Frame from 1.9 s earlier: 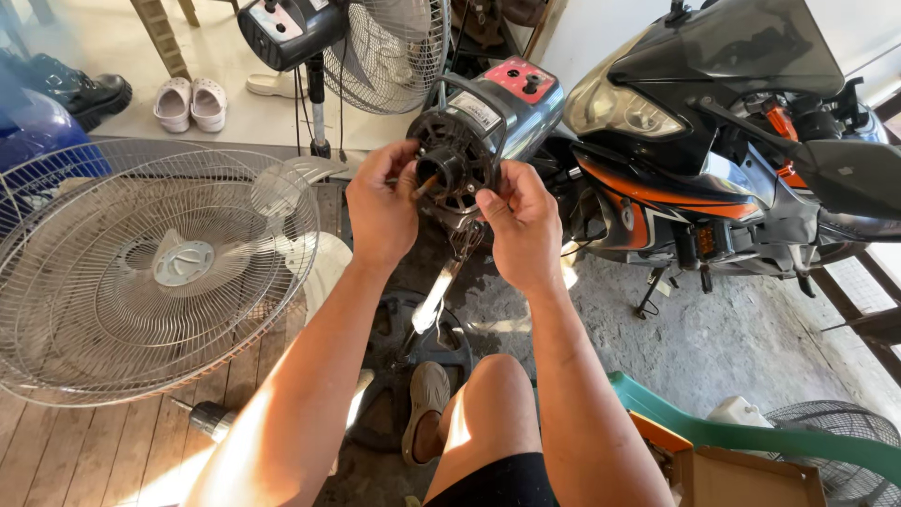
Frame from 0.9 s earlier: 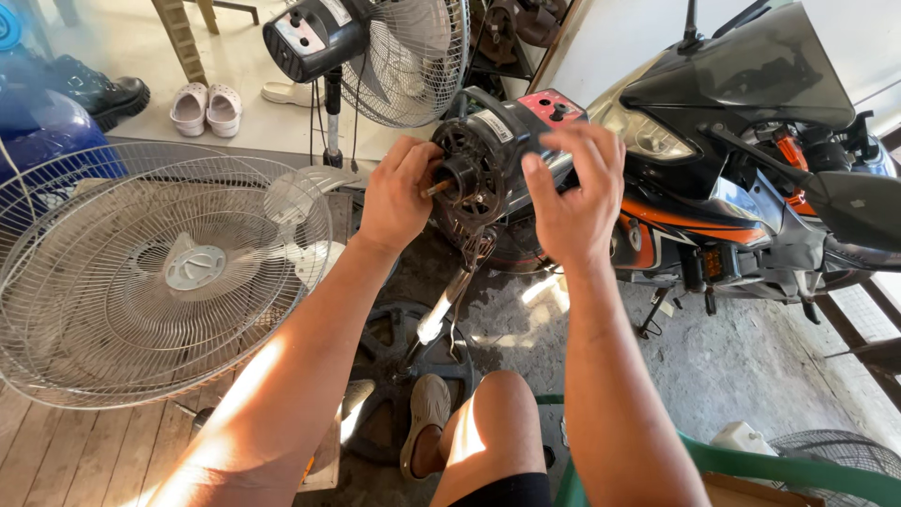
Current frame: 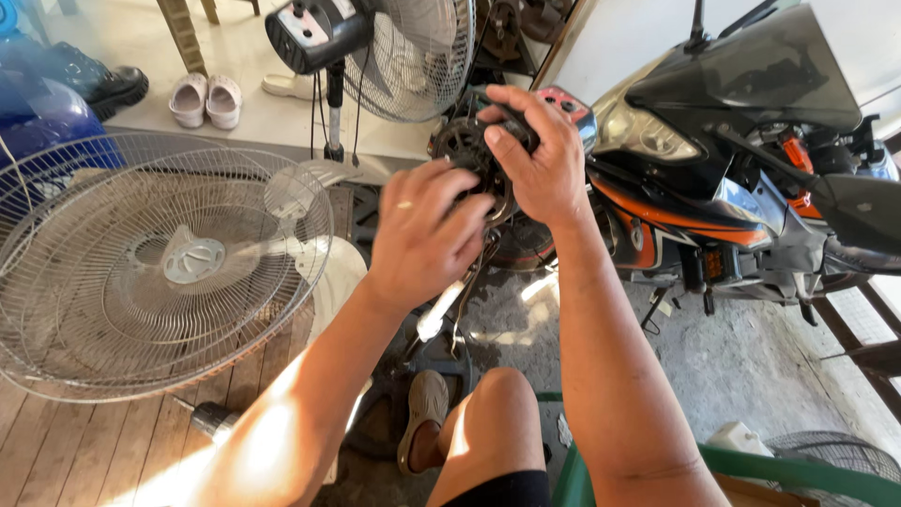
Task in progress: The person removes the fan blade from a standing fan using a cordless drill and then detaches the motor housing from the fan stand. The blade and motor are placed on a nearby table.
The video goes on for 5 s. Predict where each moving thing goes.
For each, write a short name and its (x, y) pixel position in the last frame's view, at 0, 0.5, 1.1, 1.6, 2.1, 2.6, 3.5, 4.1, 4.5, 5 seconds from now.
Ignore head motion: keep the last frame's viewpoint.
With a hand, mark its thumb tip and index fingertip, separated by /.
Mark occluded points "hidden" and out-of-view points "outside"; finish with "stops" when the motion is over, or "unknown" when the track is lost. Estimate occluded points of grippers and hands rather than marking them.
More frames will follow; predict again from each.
left hand: (461, 208)/(460, 194) (478, 210)/(486, 190) (476, 220)/(491, 203) (473, 220)/(487, 201) (471, 220)/(487, 201) (470, 218)/(486, 204) (473, 227)/(482, 206) (472, 228)/(483, 209) (477, 219)/(488, 208) (483, 208)/(469, 208)

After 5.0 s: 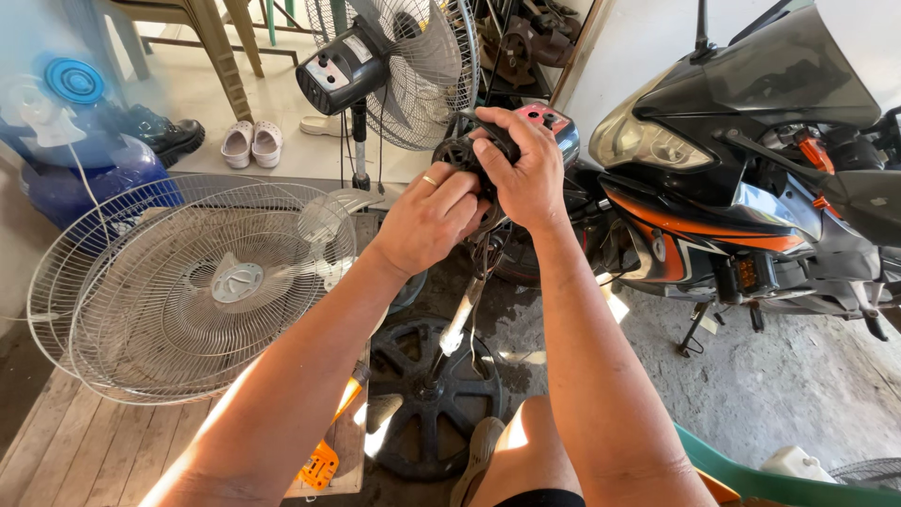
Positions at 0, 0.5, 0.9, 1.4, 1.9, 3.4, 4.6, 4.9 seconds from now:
round black vented motor cover: (472, 166) (471, 184) (455, 192) (454, 189) (318, 263) (111, 431) stops
standing fan with black motor housing and pink panel: (538, 138) (535, 148) (492, 161) (492, 161) (492, 161) (492, 161) (492, 161) (510, 151)
left hand: (480, 210)/(466, 210) (382, 201)/(369, 204) (410, 192)/(410, 201) (411, 190)/(416, 202) (318, 301)/(331, 300) (181, 411)/(192, 400) (447, 227)/(411, 159) (487, 195)/(455, 136)
right hand: (479, 143)/(480, 115) (485, 134)/(482, 114) (496, 150)/(480, 129) (492, 143)/(498, 138) (339, 222)/(342, 210) (230, 425)/(223, 422) (511, 167)/(568, 116) (588, 121)/(539, 118)

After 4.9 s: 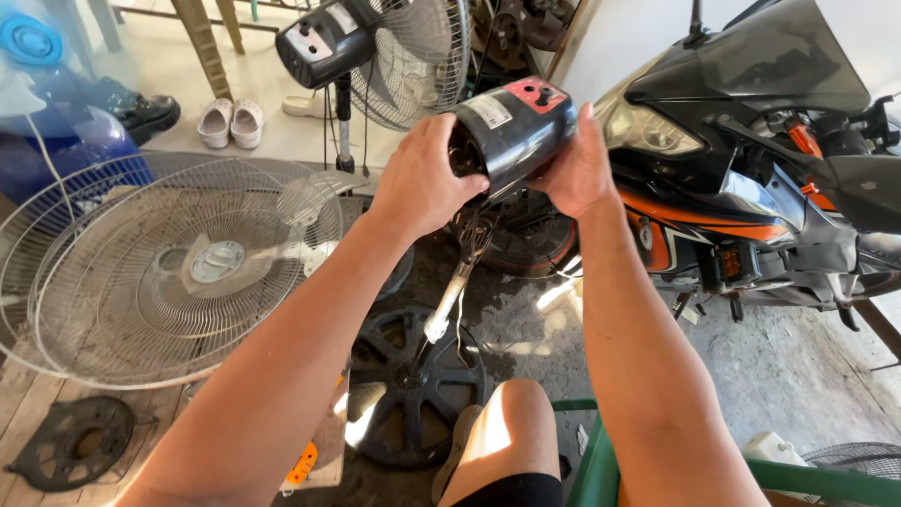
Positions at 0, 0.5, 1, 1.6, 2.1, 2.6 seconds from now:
standing fan with black motor housing and pink panel: (512, 134) (514, 142) (526, 150) (516, 143) (532, 138) (538, 142)
left hand: (485, 182)/(452, 118) (468, 187)/(436, 127) (544, 185)/(504, 116) (539, 189)/(511, 125) (544, 196)/(508, 115) (543, 196)/(506, 116)
right hand: (594, 105)/(540, 102) (541, 109)/(538, 88) (523, 103)/(538, 107) (532, 102)/(546, 106) (557, 113)/(544, 108) (542, 136)/(536, 116)

